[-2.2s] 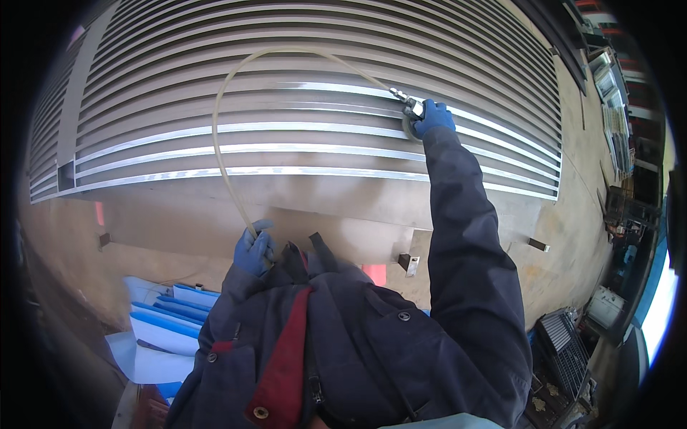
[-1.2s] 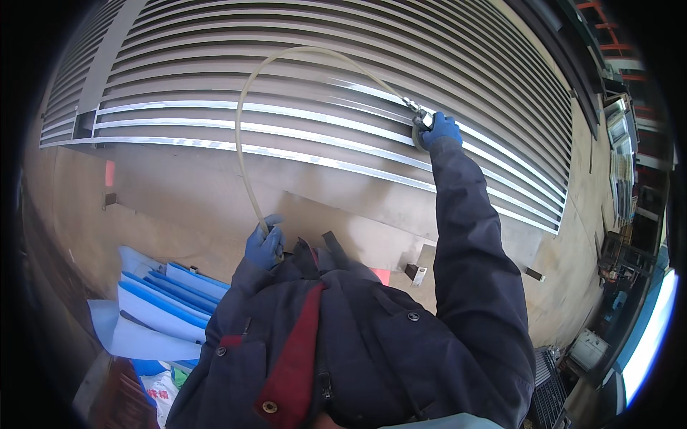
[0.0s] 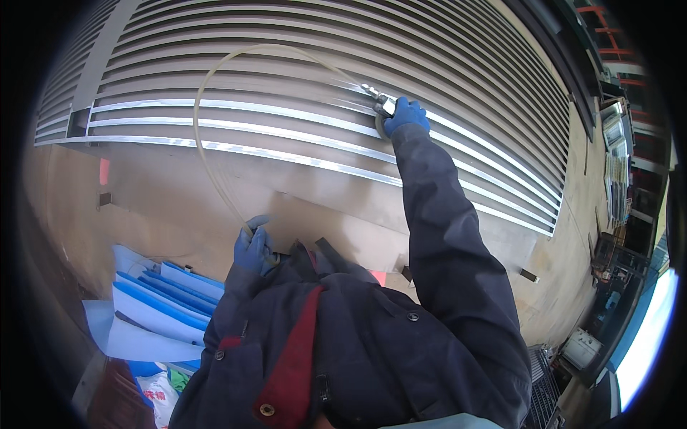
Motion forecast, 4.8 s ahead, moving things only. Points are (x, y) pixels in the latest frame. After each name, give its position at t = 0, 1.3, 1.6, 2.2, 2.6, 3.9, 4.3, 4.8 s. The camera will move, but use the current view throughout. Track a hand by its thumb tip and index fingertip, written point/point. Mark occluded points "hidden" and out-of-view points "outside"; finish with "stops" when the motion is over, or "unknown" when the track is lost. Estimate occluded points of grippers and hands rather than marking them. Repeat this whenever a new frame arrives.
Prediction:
pneumatic disc sander: (386, 108) (449, 132) (418, 121) (446, 131) (395, 111) (365, 99) (387, 108) (394, 111)
translucent yellowish air hose: (202, 89) (288, 83) (252, 65) (276, 69) (197, 91) (190, 76) (212, 74) (215, 70)
left hand: (260, 228)/(264, 218) (273, 228)/(277, 218) (273, 225)/(276, 215) (253, 223)/(255, 211) (231, 230)/(242, 221) (219, 229)/(230, 221) (235, 224)/(245, 216) (231, 225)/(242, 218)
right hand: (384, 114)/(398, 107) (442, 131)/(456, 132) (415, 127)/(430, 121) (442, 135)/(453, 129) (399, 119)/(406, 106) (367, 105)/(382, 96) (383, 109)/(400, 106) (393, 118)/(406, 109)

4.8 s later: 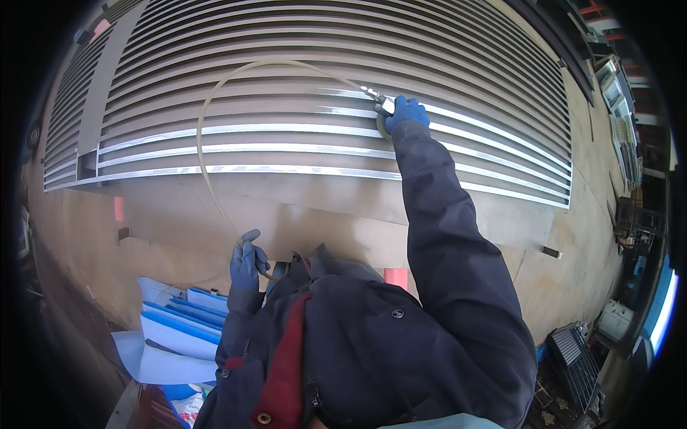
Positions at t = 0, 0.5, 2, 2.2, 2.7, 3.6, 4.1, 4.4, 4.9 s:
pneumatic disc sander: (386, 108) (388, 108) (356, 103) (324, 101) (342, 90) (296, 85) (330, 90) (246, 90) (345, 87)
translucent yellowish air hose: (208, 99) (201, 114) (184, 110) (151, 119) (170, 101) (142, 105) (164, 98) (116, 116) (187, 90)
left hand: (246, 241)/(256, 233) (243, 242)/(251, 233) (220, 250)/(229, 241) (205, 249)/(215, 240) (193, 231)/(203, 224) (175, 224)/(185, 217) (183, 222)/(191, 215) (169, 225)/(178, 219) (189, 219)/(197, 211)
right hand: (387, 116)/(398, 105) (388, 115)/(396, 101) (356, 109)/(365, 95) (331, 109)/(338, 91) (338, 99)/(351, 83) (292, 91)/(312, 78) (324, 99)/(342, 84) (243, 99)/(259, 82) (334, 91)/(358, 82)

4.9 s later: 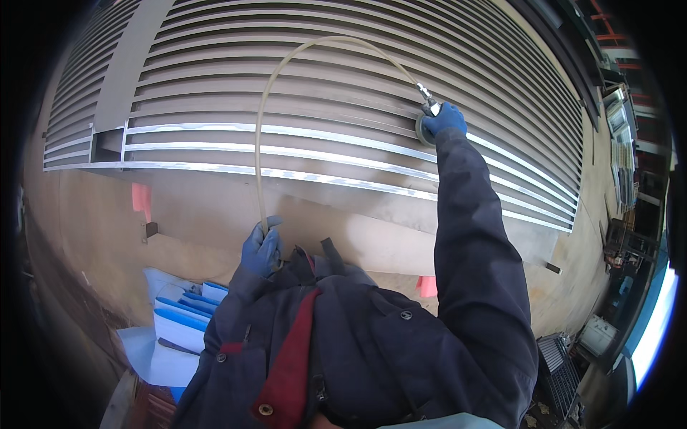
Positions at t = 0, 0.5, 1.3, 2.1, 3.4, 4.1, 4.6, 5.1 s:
pneumatic disc sander: (429, 114) (341, 90) (437, 115) (377, 95) (331, 84) (291, 93) (428, 122) (378, 117)
translucent yellowish air hose: (272, 78) (175, 89) (274, 87) (208, 81) (165, 119) (136, 119) (266, 80) (194, 99)
left hand: (272, 229)/(278, 219) (244, 235)/(245, 223) (269, 232)/(271, 219) (256, 232)/(258, 217) (238, 242)/(241, 226) (233, 237)/(237, 223) (271, 230)/(276, 216) (255, 231)/(259, 216)
right hand: (421, 116)/(439, 111) (337, 98)/(356, 86) (426, 116)/(445, 113) (372, 98)/(392, 93) (325, 90)/(347, 77) (293, 103)/(311, 87) (420, 124)/(441, 121) (371, 121)/(393, 111)

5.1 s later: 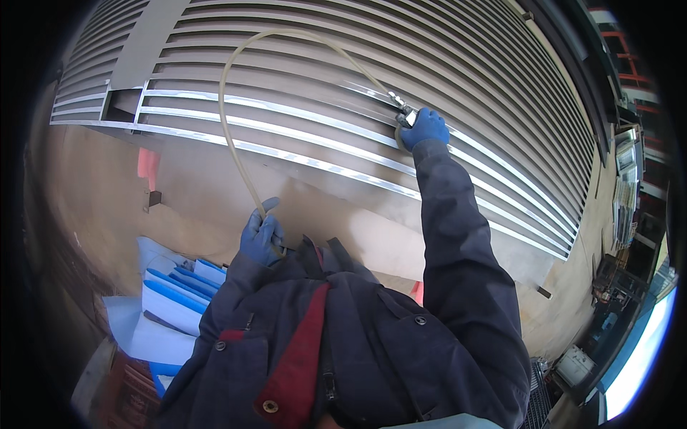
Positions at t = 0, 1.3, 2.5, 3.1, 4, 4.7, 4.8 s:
pneumatic disc sander: (407, 120) (339, 96) (361, 104) (447, 134) (411, 107) (402, 96) (406, 96)
translucent yellowish air hose: (227, 69) (182, 61) (217, 58) (315, 60) (214, 82) (207, 98) (212, 102)
left hand: (270, 215)/(276, 201) (253, 220)/(258, 206) (272, 233)/(277, 220) (302, 230)/(306, 215) (250, 222)/(257, 208) stops
right hand: (400, 123)/(422, 117) (343, 110)/(360, 95) (365, 120)/(379, 100) (441, 139)/(458, 129) (409, 117)/(421, 99) (399, 105)/(410, 85) (401, 106)/(412, 86)

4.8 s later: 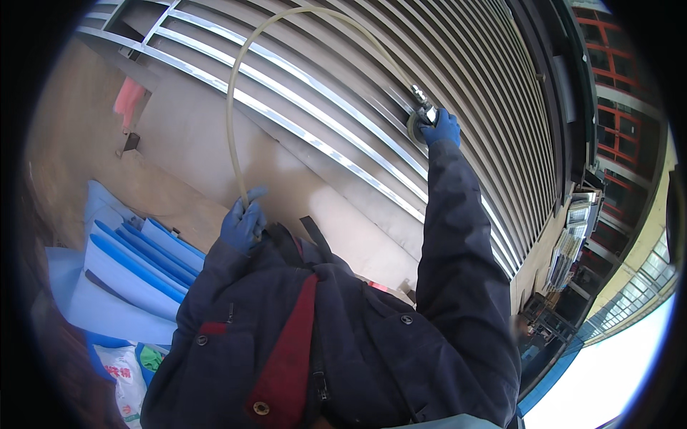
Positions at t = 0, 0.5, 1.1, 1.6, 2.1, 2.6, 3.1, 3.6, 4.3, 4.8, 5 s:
pneumatic disc sander: (426, 118) (406, 93) (418, 101) (414, 98) (432, 117) (417, 107) (409, 102) (418, 111) (423, 114) (442, 133) (416, 107)
translucent yellowish air hose: (243, 50) (202, 60) (232, 64) (236, 56) (268, 54) (258, 28) (262, 7) (290, 5) (316, 4) (353, 26) outside
left hand: (254, 203)/(262, 190) (245, 205)/(252, 193) (248, 206)/(255, 193) (253, 201)/(260, 191) (258, 199)/(265, 188) (263, 194)/(269, 184) (268, 188)/(275, 177) (271, 189)/(278, 179) (276, 190)/(282, 180) (282, 194)/(288, 184) (271, 189)/(278, 179)
right hand: (419, 125)/(434, 111) (402, 104)/(416, 89) (408, 110)/(427, 100) (404, 107)/(424, 97) (421, 123)/(440, 116) (413, 112)/(431, 108) (409, 109)/(423, 107) (418, 119)/(430, 116) (423, 123)/(435, 121) (440, 139)/(449, 139) (415, 118)/(427, 114)

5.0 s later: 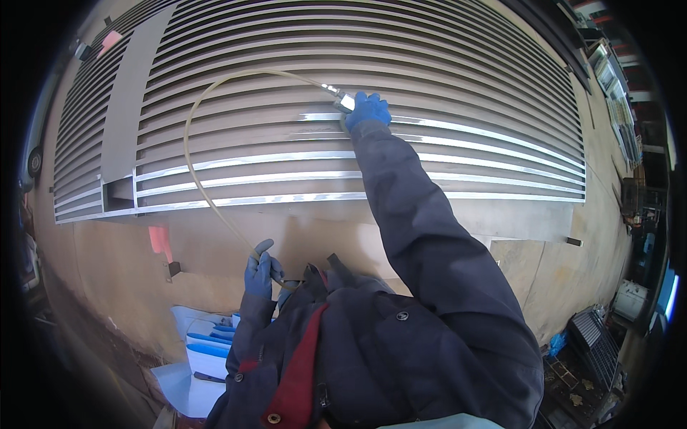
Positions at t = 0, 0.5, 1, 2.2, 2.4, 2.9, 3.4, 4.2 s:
pneumatic disc sander: (346, 106) (433, 115) (427, 111) (411, 110) (378, 110) (433, 112) (344, 109) (386, 116)
translucent yellowish air hose: (193, 109) (284, 96) (273, 108) (250, 125) (212, 128) (271, 124) (175, 144) (205, 130)
left hand: (265, 252)/(270, 242) (288, 250)/(292, 239) (283, 257)/(287, 245) (281, 258)/(286, 248) (275, 258)/(281, 247) (286, 255)/(291, 245) (271, 257)/(277, 247) (275, 256)/(280, 246)
right hand: (351, 115)/(361, 102) (432, 119)/(442, 113) (424, 116)/(435, 109) (408, 116)/(422, 107) (379, 115)/(391, 106) (428, 120)/(440, 109) (349, 118)/(356, 102) (388, 125)/(395, 109)

